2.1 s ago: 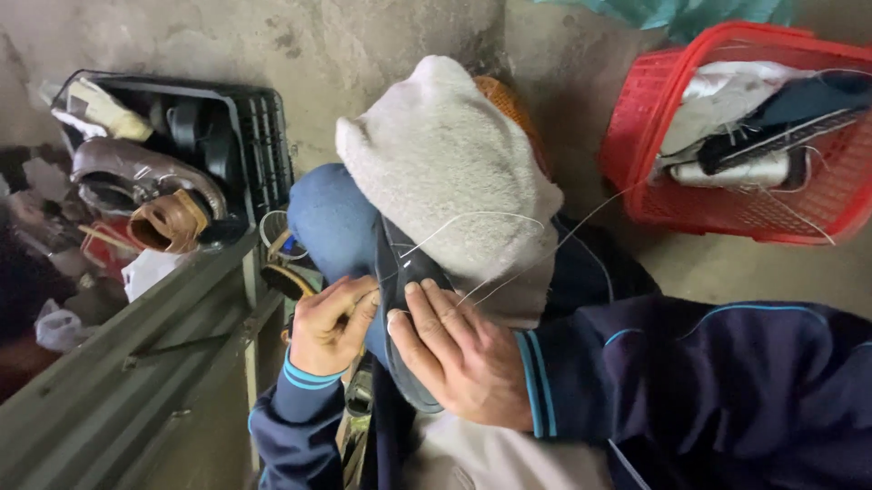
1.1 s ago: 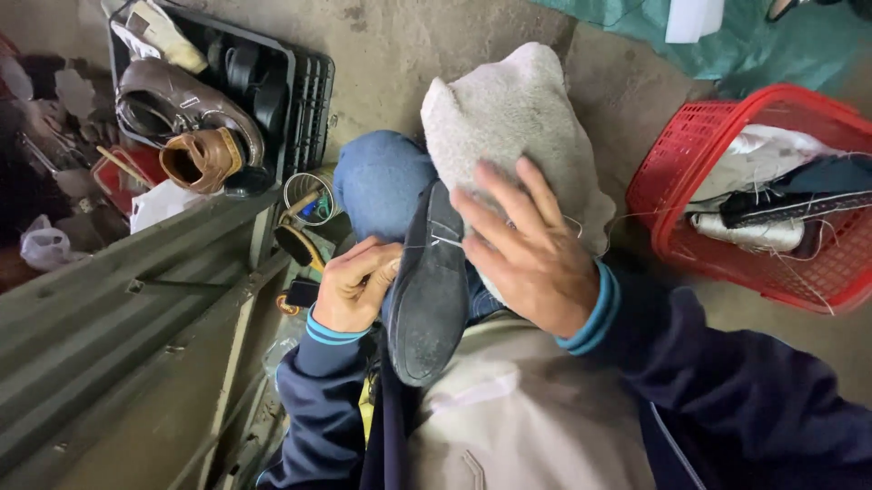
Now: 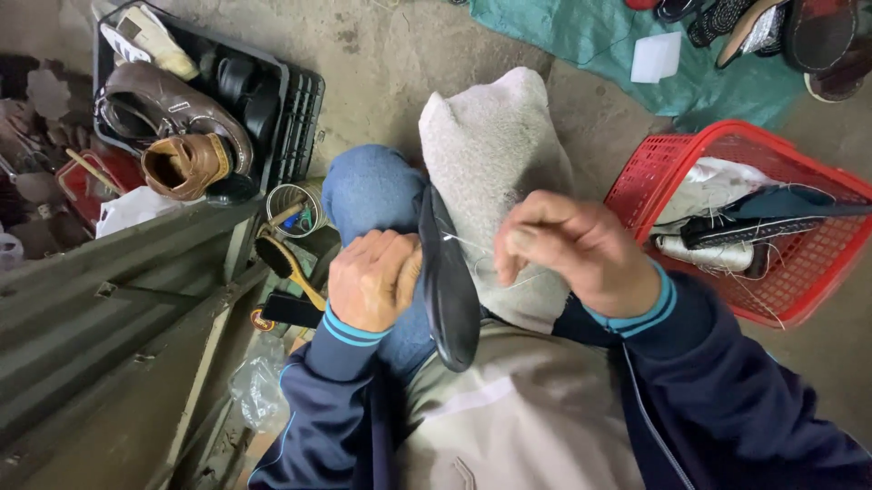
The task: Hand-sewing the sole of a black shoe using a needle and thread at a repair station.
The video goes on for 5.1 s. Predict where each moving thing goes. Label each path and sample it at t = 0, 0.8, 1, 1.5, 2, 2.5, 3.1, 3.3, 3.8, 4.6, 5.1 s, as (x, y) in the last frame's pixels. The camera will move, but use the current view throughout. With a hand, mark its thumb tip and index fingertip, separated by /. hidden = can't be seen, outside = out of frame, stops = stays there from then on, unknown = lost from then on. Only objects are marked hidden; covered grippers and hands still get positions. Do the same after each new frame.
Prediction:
black flat shoe with buckle: (447, 279) (437, 276) (430, 280) (397, 285) (449, 269) (486, 233) (491, 234) (492, 230) stops
sewing awl needle: (447, 237) (438, 231) (432, 234) (321, 302) (405, 279) (421, 264) (422, 249) (422, 244) (462, 251) (436, 244) (431, 244)
white thread: (477, 256) (452, 246) (447, 247) (415, 247) (424, 244) (443, 230) (458, 221) (446, 226) (447, 217) (439, 211) (446, 229)
left hand: (421, 247)/(416, 256) (412, 240)/(406, 249) (403, 249)/(396, 257) (345, 304)/(314, 324) (437, 284)/(406, 292) (440, 254)/(429, 256) (454, 228)/(453, 243) (431, 241)/(428, 255) (459, 262)/(458, 243) (422, 215)/(417, 221) (447, 249)/(443, 222)
right hand: (509, 236)/(502, 250) (472, 255)/(437, 218) (477, 247)/(435, 206) (461, 251)/(437, 238) (503, 313)/(492, 316) (555, 209)/(523, 188) (557, 215)/(521, 200) (562, 210)/(524, 198) (568, 210)/(536, 195) stops

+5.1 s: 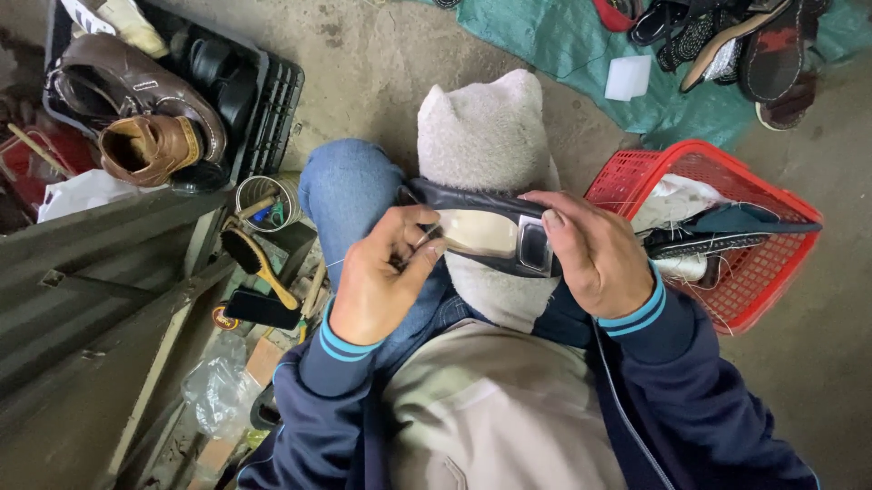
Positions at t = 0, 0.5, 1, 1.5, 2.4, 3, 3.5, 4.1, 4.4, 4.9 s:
black flat shoe with buckle: (486, 229) (485, 227) (487, 228) (478, 222) (463, 219) (466, 228) (475, 218) (478, 218) (478, 214) (478, 233)
sewing awl needle: (420, 242) (430, 225) (431, 230) (391, 265) (444, 280) (471, 288) (497, 281) (498, 277) (495, 272) (476, 259)
white thread: (431, 229) (435, 217) (442, 220) (414, 231) (384, 226) (533, 180) (548, 250) (574, 262) (362, 262) (417, 218)
left hand: (435, 247)/(433, 220) (402, 207)/(416, 155) (438, 218)/(423, 223) (374, 275)/(380, 310) (353, 269)/(332, 237) (455, 262)/(452, 231) (474, 262)/(469, 222) (477, 252)/(474, 219) (477, 249)/(474, 217) (414, 243)/(399, 208)
right hand: (559, 211)/(523, 200) (559, 213)/(526, 198) (558, 212)/(528, 200) (558, 228)/(529, 236) (528, 228)/(527, 232) (634, 143)/(653, 180) (613, 265)/(581, 222) (552, 282)/(570, 276) (520, 244)/(517, 230) (514, 250)/(515, 206)

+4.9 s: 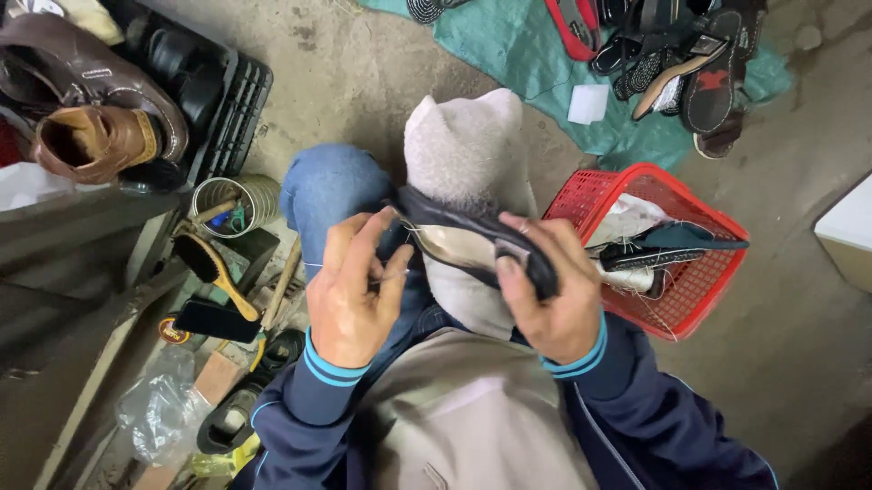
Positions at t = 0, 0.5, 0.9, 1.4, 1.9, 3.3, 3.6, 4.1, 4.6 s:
black flat shoe with buckle: (470, 242) (435, 264) (467, 233) (484, 213) (482, 216) (455, 246) (445, 264) (457, 262) (453, 263)
sewing awl needle: (463, 268) (444, 255) (428, 243) (398, 206) (411, 227) (418, 248) (403, 261) (420, 248) (426, 245)
white thread: (406, 226) (428, 234) (447, 241) (399, 199) (398, 217) (496, 244) (496, 258) stops
left hand: (402, 251)/(389, 216) (410, 240)/(406, 206) (434, 210)/(437, 189) (425, 199)/(397, 175) (395, 273)/(405, 239) (388, 279)/(414, 252) (385, 287)/(400, 262) (395, 275)/(421, 250) (404, 265)/(429, 248)
right hand: (506, 259)/(506, 217) (391, 309)/(431, 229) (476, 242)/(477, 195) (531, 196)/(512, 173) (533, 202)/(513, 175) (468, 285)/(467, 239) (470, 297)/(452, 262) (478, 290)/(462, 259) (477, 294)/(457, 260)

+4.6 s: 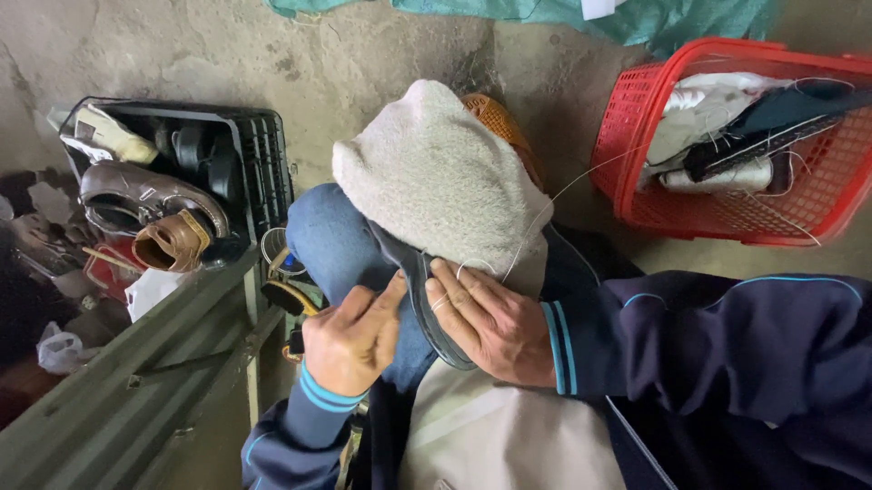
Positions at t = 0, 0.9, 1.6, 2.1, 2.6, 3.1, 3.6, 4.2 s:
black flat shoe with buckle: (422, 293) (385, 315) (391, 312) (391, 301) (401, 291) (409, 295) (398, 269) (419, 253)
sewing awl needle: (401, 275) (379, 290) (386, 288) (383, 272) (356, 304) (342, 336) (379, 291) hidden
white thread: (474, 268) (455, 166) (389, 323) (398, 274) (385, 276) (352, 316) (390, 275) (383, 261)
left hand: (384, 302)/(403, 278) (351, 313)/(362, 306) (356, 308)/(366, 305) (360, 291)/(366, 293) (371, 292)/(351, 317) (381, 333)/(347, 354) (429, 290)/(381, 300) (385, 286)/(383, 300)
right hand: (453, 319)/(429, 286) (594, 112)/(607, 126) (417, 345)/(422, 351) (422, 276)/(389, 263) (402, 275)/(374, 257) (431, 309)/(417, 323) (436, 283)/(423, 235) (464, 217)/(447, 200)

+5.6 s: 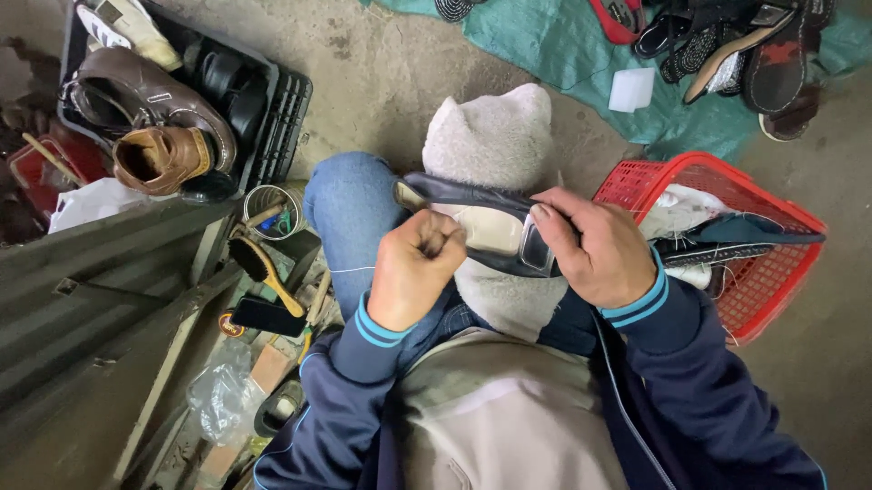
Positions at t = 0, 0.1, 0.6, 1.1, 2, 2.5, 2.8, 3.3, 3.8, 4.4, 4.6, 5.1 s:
black flat shoe with buckle: (482, 225) (483, 224) (481, 224) (486, 228) (482, 244) (495, 235) (510, 229) (510, 226) (508, 224) (509, 224) (509, 223) (497, 229)
sewing awl needle: hidden hidden hidden (205, 376) (489, 312) (503, 293) (431, 247) (479, 234) (473, 209) (482, 220) (483, 219) (474, 228)
white thread: (443, 218) (457, 221) (373, 264) (330, 296) (517, 227) (377, 281) (437, 249) (431, 235) (440, 230) (448, 228) (449, 229) (438, 231)
left hand: (459, 238)/(455, 243) (468, 245)/(475, 244) (451, 265)/(456, 264) (216, 379)/(216, 399) (472, 276)/(475, 255) (483, 263)/(488, 241) (413, 274)/(420, 253) (442, 278)/(463, 242) (446, 255)/(460, 220) (450, 263)/(471, 225) (451, 262)/(470, 223) (440, 269)/(465, 232)
right hand: (540, 208)/(529, 213) (542, 210)/(529, 212) (541, 211)/(528, 212) (542, 218)/(540, 215) (552, 216)/(568, 239) (523, 307)/(546, 234) (568, 214)/(558, 229) (561, 219)/(551, 224) (559, 217)/(550, 222) (560, 217)/(553, 223) (560, 216)/(552, 224) (531, 255)/(533, 243)

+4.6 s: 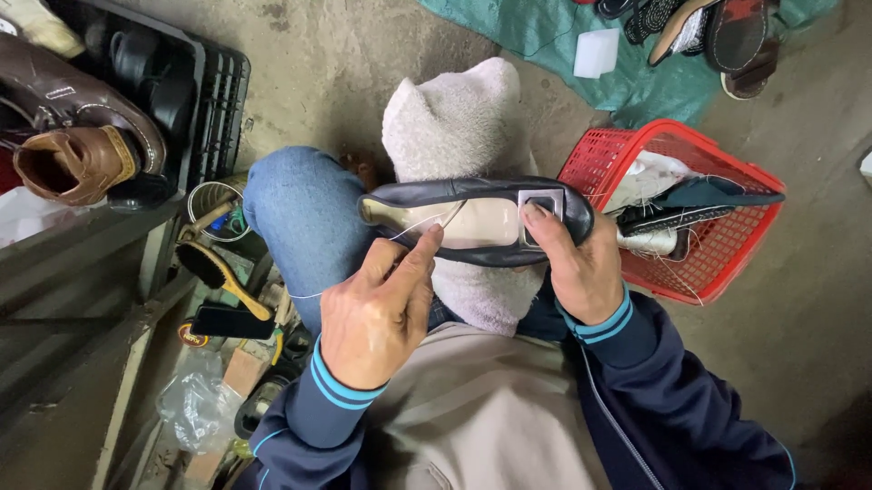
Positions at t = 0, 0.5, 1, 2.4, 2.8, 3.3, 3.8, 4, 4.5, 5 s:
black flat shoe with buckle: (476, 220) (464, 228) (443, 284) (460, 271) (439, 287) (422, 290) (424, 291) (425, 290) (407, 296) (413, 295)
sewing awl needle: (447, 220) (438, 231) (396, 278) (416, 255) (403, 274) (423, 266) (425, 267) (426, 269) (361, 296) (332, 324)
white thread: (411, 229) (400, 232) (461, 271) (476, 262) (455, 265) (432, 265) (434, 262) (433, 273) (404, 276) (365, 300)
left hand: (416, 270)/(434, 226) (405, 278)/(429, 236) (378, 304)/(395, 279) (399, 272)/(429, 259) (395, 286)/(400, 274) (401, 287)/(391, 286) (407, 290)/(402, 283) (409, 292)/(402, 287) (388, 299)/(339, 320) (373, 332)/(330, 341)
right hand: (530, 210)/(522, 217) (501, 256)/(503, 239) (467, 324)/(449, 288) (484, 310)/(464, 276) (477, 390)/(466, 296) (453, 255)/(454, 261) (456, 268)/(441, 267) (442, 285)/(435, 267) (439, 282)/(424, 271) (467, 339)/(461, 359)

